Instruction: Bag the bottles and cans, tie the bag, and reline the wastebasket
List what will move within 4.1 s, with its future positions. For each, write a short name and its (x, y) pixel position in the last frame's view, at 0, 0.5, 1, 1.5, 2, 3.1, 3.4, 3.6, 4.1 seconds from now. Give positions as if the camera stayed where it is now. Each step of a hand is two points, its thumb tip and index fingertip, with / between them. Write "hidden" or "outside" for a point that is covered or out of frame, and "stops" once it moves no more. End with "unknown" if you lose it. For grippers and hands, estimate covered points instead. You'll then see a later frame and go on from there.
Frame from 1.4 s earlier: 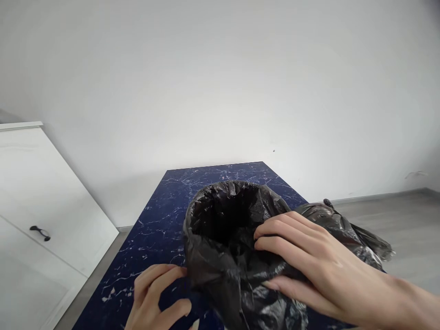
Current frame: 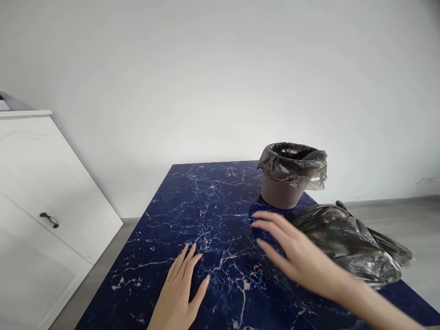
right hand: (262, 243)/(251, 225) (253, 282)/(247, 254) (255, 277)/(248, 255) (263, 273)/(251, 260) (267, 273)/(252, 263) (262, 277)/(251, 264) stops

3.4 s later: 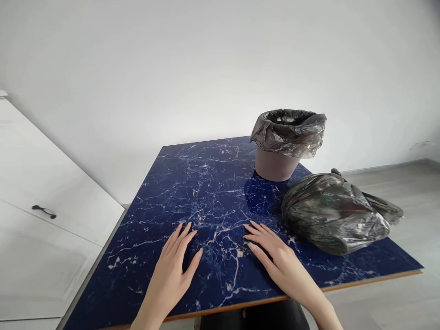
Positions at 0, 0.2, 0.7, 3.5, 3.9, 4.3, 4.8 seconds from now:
black bag of bottles and cans: (334, 213) (334, 213) (334, 213) (332, 213) (332, 213) (320, 211) (300, 208)
right hand: (251, 247)/(242, 238) (251, 247)/(241, 238) (250, 249)/(242, 238) (384, 221)/(362, 223) (384, 218)/(369, 224) (366, 220)/(364, 229) (336, 226)/(335, 226)

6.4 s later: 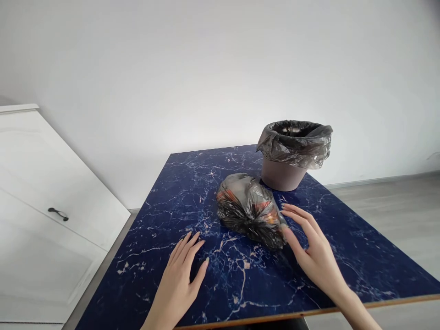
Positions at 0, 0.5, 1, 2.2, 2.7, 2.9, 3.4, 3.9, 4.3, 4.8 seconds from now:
black bag of bottles and cans: (250, 209) (245, 206) (247, 207) (241, 224) (235, 229) (236, 225) (238, 226) (239, 229) (238, 226) (238, 224)
left hand: (206, 262)/(207, 241) (237, 232)/(241, 219) (232, 223)/(234, 229) (206, 257)/(217, 269) (163, 254)/(173, 248) (177, 283)/(194, 288) (213, 273)/(233, 256) (222, 261)/(244, 232) (242, 246)/(249, 226) unknown
right hand: (286, 228)/(281, 213) (262, 222)/(255, 217) (267, 222)/(267, 224) (267, 239)/(265, 239) (283, 250)/(282, 252) (293, 235)/(289, 230) (298, 230)/(297, 226) (294, 235)/(292, 231) (295, 234)/(292, 230) (294, 234)/(289, 233)

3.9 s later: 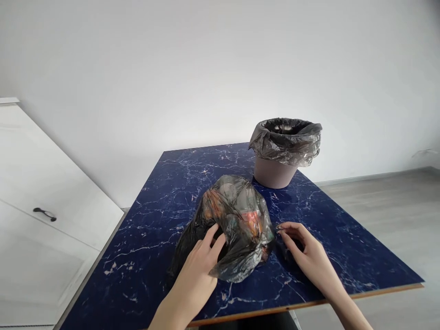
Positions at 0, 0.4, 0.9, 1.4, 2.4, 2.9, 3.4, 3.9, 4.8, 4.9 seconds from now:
black bag of bottles and cans: (229, 228) (228, 225) (228, 222) (230, 221) (229, 229) (220, 242) (217, 245) stops
orange soda can: hidden hidden hidden hidden (225, 232) (168, 252) (143, 229) (127, 215) (131, 214) (131, 214)
left hand: (212, 260)/(233, 231) (230, 245)/(238, 225) unknown

